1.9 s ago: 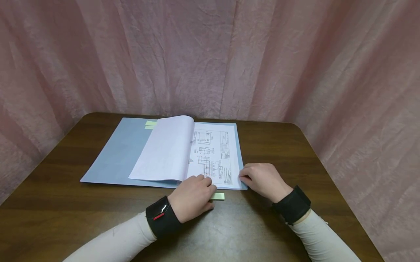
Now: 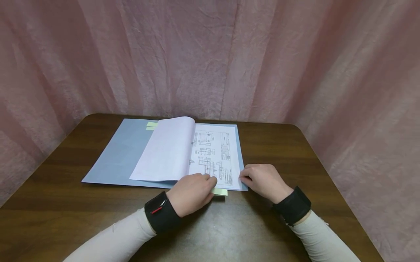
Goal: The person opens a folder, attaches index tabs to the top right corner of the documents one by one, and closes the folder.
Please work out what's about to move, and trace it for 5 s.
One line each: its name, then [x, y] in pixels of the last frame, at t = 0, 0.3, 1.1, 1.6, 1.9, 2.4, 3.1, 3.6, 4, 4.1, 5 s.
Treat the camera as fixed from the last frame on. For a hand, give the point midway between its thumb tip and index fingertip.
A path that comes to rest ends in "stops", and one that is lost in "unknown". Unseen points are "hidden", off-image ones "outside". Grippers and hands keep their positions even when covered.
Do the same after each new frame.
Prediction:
pad of green index tabs: [219, 192] [221, 181] [216, 168] [215, 168] [216, 169] [217, 172] [215, 173] [219, 178] [219, 181] [219, 181] [214, 180]
left hand: [212, 190] [213, 182] [209, 171] [208, 171] [209, 172] [211, 175] [211, 175] [212, 178] [213, 179] [213, 180] [207, 179]
right hand: [238, 180] [237, 178] [225, 165] [220, 168] [220, 170] [220, 171] [217, 174] [219, 174] [219, 173] [219, 172] [225, 166]

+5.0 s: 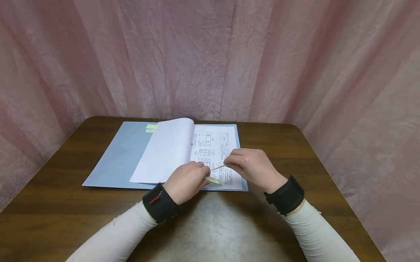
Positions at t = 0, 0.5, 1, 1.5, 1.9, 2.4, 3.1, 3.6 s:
pad of green index tabs: [213, 180] [212, 184] [216, 196] [216, 201] [216, 201] [211, 203] stops
single green index tab: [218, 167] [221, 162] [223, 162] [223, 162] [223, 163] [223, 164] [223, 163] [225, 156]
left hand: [207, 180] [205, 185] [208, 195] [208, 199] [207, 201] [206, 202] [206, 185] [203, 177]
right hand: [224, 166] [226, 163] [228, 161] [227, 162] [227, 163] [227, 163] [227, 163] [229, 156]

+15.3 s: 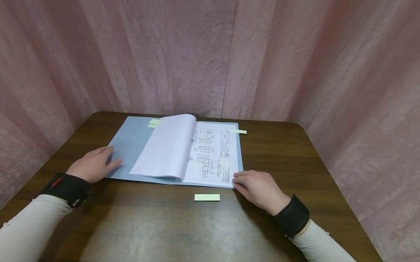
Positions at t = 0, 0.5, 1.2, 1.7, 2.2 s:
light blue folder with documents: [173, 150] [173, 150] [172, 148] [173, 145] [179, 142]
left hand: [116, 155] [106, 157] [103, 148] [106, 132] [129, 121]

